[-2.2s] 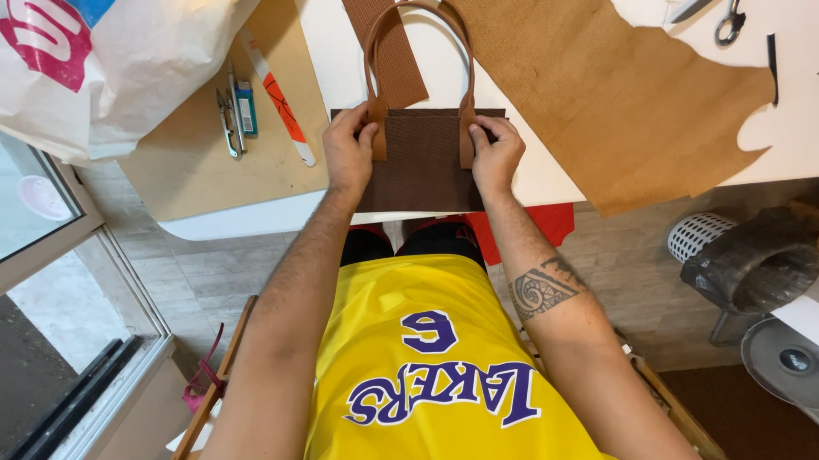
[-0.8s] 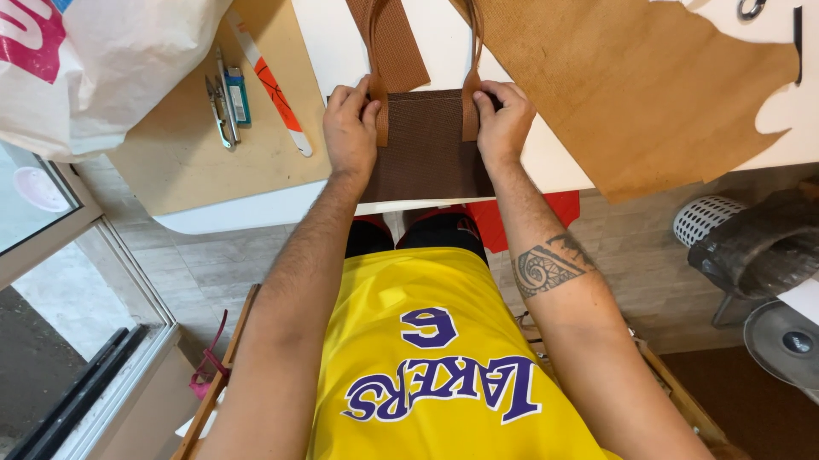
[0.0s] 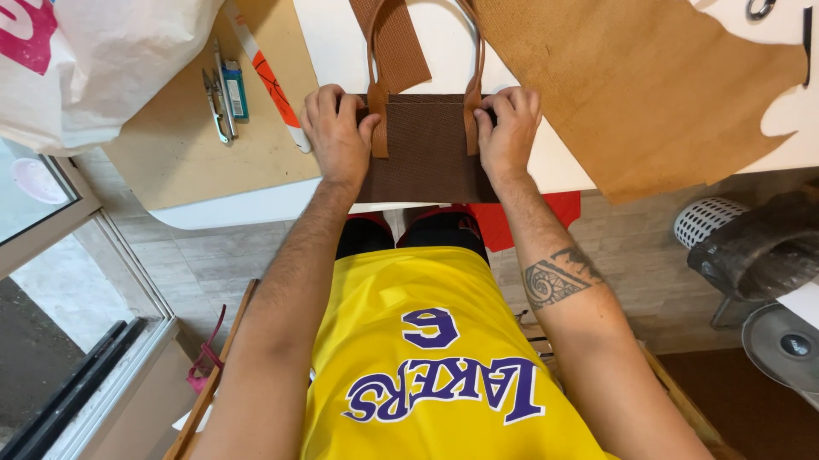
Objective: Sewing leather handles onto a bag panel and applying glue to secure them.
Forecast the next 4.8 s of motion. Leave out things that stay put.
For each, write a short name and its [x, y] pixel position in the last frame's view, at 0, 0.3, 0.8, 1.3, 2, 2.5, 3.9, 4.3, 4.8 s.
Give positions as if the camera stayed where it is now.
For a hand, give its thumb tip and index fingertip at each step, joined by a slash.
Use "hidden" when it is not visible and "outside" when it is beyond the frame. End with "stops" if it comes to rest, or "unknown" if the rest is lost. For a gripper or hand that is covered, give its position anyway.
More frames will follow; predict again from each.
tan leather handle strap: [372, 45] [420, 9] [369, 54] [372, 53] [372, 41] [371, 36] [376, 43] [377, 46] [375, 36]
left hand: [378, 115]/[358, 108] [378, 127]/[364, 124] [374, 110]/[361, 107] [372, 109]/[360, 104] [371, 102]/[358, 96] [369, 98]/[362, 90] [378, 92]/[373, 99] [368, 112]/[378, 91] [389, 119]/[374, 96]
right hand: [480, 110]/[483, 105] [483, 127]/[487, 128] [485, 111]/[490, 110] [505, 101]/[509, 100] [492, 97]/[497, 95] [492, 98]/[498, 99] [482, 88]/[486, 85] [481, 89]/[483, 78] [481, 97]/[486, 76]

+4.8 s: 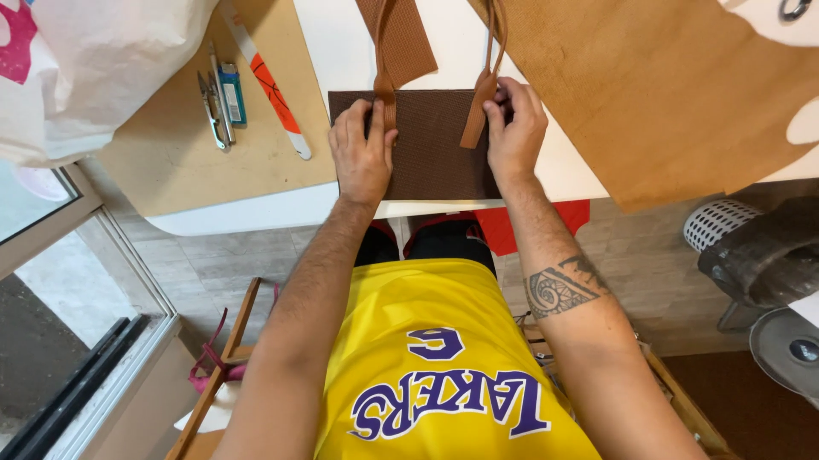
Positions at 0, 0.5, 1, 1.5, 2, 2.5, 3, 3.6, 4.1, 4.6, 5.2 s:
tan leather handle strap: [380, 38] outside outside outside outside outside outside outside outside outside outside
green glue tube: hidden hidden hidden hidden outside outside [497, 188] [439, 191] [489, 146] [491, 150] [445, 129]
small yellow glue cap: hidden hidden hidden hidden outside outside hidden hidden [335, 47] [328, 29] [328, 29]
left hand: [393, 126]/[379, 102] [400, 128]/[385, 115] [404, 135]/[385, 121] [406, 133]/[385, 117] [405, 122]/[385, 106] [403, 134]/[382, 117] [491, 202]/[485, 186] [408, 200]/[419, 196] [333, 52]/[329, 50] [387, 108]/[364, 91] [377, 134]/[367, 106]
right hand: [491, 103]/[498, 82] [512, 211]/[526, 191] [515, 283]/[522, 271] [623, 193]/[631, 180] outside outside [483, 192]/[476, 187] [428, 201]/[426, 186] [484, 154]/[477, 142] [476, 154]/[473, 144] [437, 132]/[430, 122]

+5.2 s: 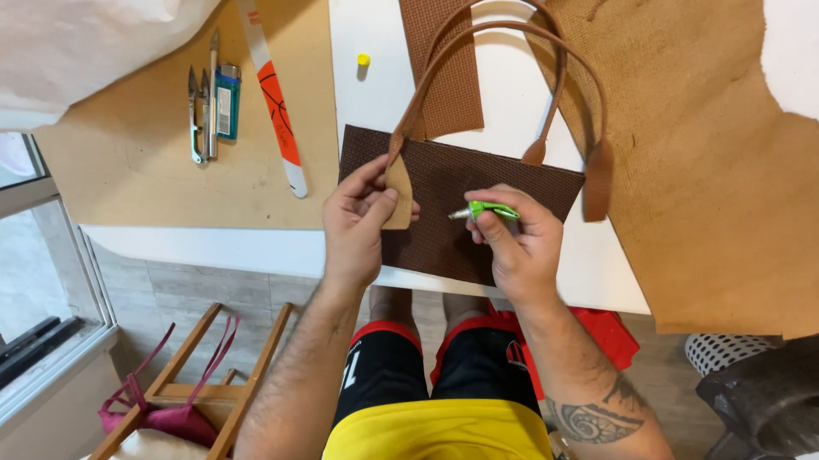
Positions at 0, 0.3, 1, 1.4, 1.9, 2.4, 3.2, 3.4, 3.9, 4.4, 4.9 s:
tan leather handle strap: [512, 26] [530, 47] [596, 130] [565, 112] [559, 133] [556, 152] [553, 171] [551, 172] [552, 175] stops
green glue tube: [488, 211] [464, 181] [655, 33] [688, 79] [565, 233] [562, 255] [560, 255] [565, 254] [549, 264] [553, 266] [542, 272]
left hand: [394, 195]/[389, 159] [395, 221]/[403, 179] [492, 249]/[493, 235] [500, 249]/[518, 231] [527, 259]/[525, 213] [524, 260]/[525, 237] [513, 260]/[519, 225] [534, 278]/[520, 229] [525, 267]/[529, 231] [522, 260]/[525, 220] [524, 261]/[519, 213]
right hand: [478, 212]/[468, 196] [462, 172]/[438, 178] [637, 27]/[633, 63] [680, 66]/[656, 78] [556, 235]/[554, 219] [568, 256]/[557, 239] [562, 253]/[548, 249] [571, 251]/[554, 249] [540, 257]/[543, 249] [541, 257]/[543, 249] [547, 263]/[537, 261]

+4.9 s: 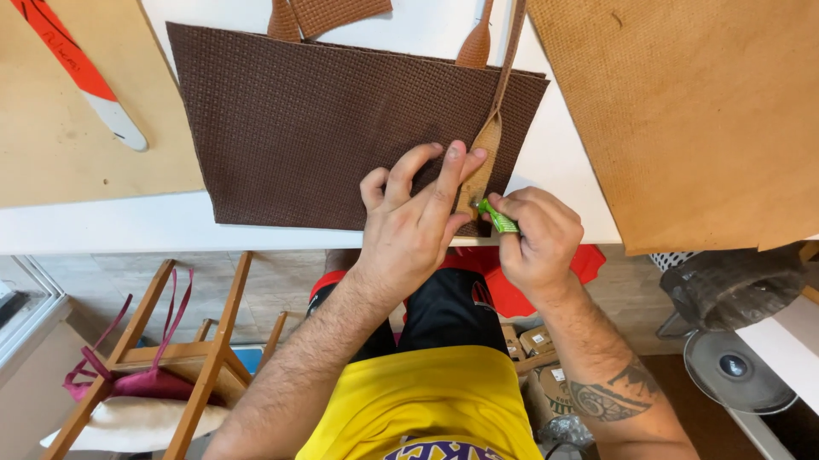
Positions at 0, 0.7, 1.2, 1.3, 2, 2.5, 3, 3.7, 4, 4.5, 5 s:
tan leather handle strap: [500, 92] [509, 86] [509, 92] [511, 84] [503, 88] [500, 83] [497, 70] [492, 48] outside stops
green glue tube: [496, 216] [486, 223] [487, 214] [485, 224] [496, 216] [502, 201] [489, 198] [542, 213] [539, 227] [561, 217] [554, 211]
red plastic stool: [512, 287] [512, 287] [512, 287] [512, 287] [512, 287] [512, 287] [512, 287] [512, 287] [512, 287] [512, 287] [553, 281]
left hand: [472, 208]/[457, 146] [470, 208]/[454, 146] [469, 209]/[456, 147] [469, 209]/[456, 144] [471, 211]/[454, 146] [471, 214]/[455, 147] [472, 217]/[455, 146] [507, 261]/[506, 236] [521, 252]/[523, 230] [446, 272]/[433, 287] [445, 270]/[440, 247]
right hand: [502, 205]/[489, 203] [496, 209]/[480, 211] [492, 200]/[482, 203] [488, 208]/[481, 212] [494, 197]/[492, 203] [501, 184]/[497, 189] [491, 182]/[485, 183] [554, 228]/[538, 197] [544, 248]/[517, 234] [568, 221]/[558, 204] [564, 218]/[555, 201]

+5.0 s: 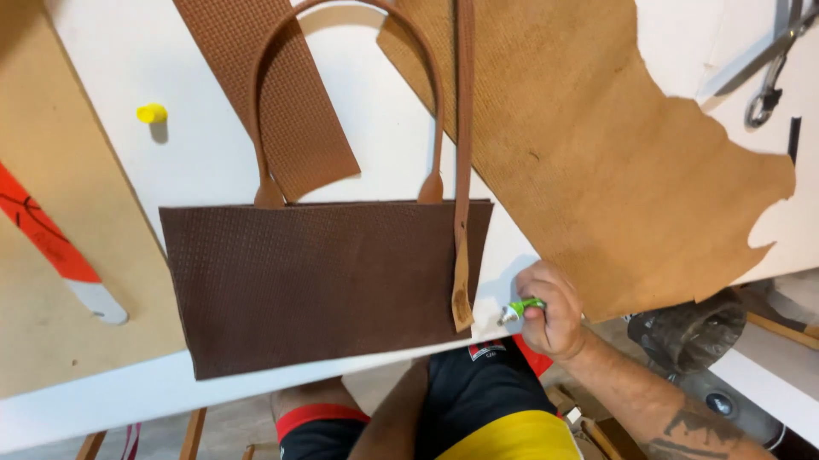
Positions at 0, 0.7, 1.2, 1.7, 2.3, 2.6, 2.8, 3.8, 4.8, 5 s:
tan leather handle strap: [465, 128] [465, 128] [465, 128] [465, 128] [465, 128] [465, 128] [465, 128] [445, 189] [450, 194] [450, 195]
green glue tube: [522, 307] [523, 304] [526, 305] [521, 310] [519, 366] [502, 352] [498, 359] [491, 348] [494, 341] [498, 339]
red plastic stool: [534, 358] [431, 381] hidden hidden hidden hidden hidden hidden hidden hidden
left hand: [427, 366]/[417, 342] [375, 381]/[374, 358] unknown
right hand: [533, 314]/[520, 296] [537, 304]/[525, 292] [539, 309]/[526, 298] [521, 304]/[519, 294] [499, 316]/[494, 294] [495, 283]/[496, 282] [492, 289]/[497, 282] [482, 303]/[469, 297] [479, 306]/[479, 295] [483, 310]/[482, 295]

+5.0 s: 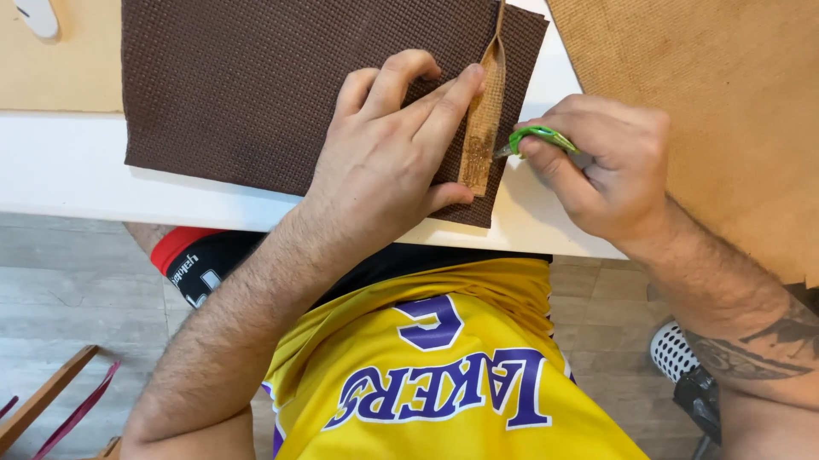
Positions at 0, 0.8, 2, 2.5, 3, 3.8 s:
tan leather handle strap: [491, 70] [495, 68] [498, 58] [491, 54] [462, 8] outside
green glue tube: [537, 137] [499, 187] [490, 146] [634, 111] [795, 77] [811, 69]
left hand: [467, 209]/[471, 65] [467, 210]/[472, 67] [461, 201]/[469, 69] [466, 202]/[472, 67] [466, 210]/[489, 86] [468, 213]/[483, 81]
right hand: [518, 138]/[518, 134] [523, 163]/[490, 170] [492, 137]/[490, 145] [616, 117]/[603, 111] [797, 77]/outside [598, 5]/outside

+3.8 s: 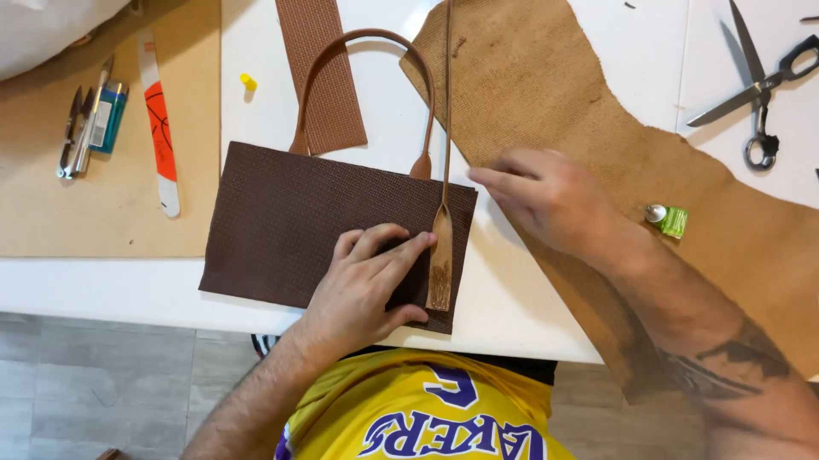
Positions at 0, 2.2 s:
tan leather handle strap: [447, 141] [365, 17]
left hand: [429, 321]/[427, 233] [191, 182]/[194, 176]
right hand: [497, 186]/[479, 176] outside

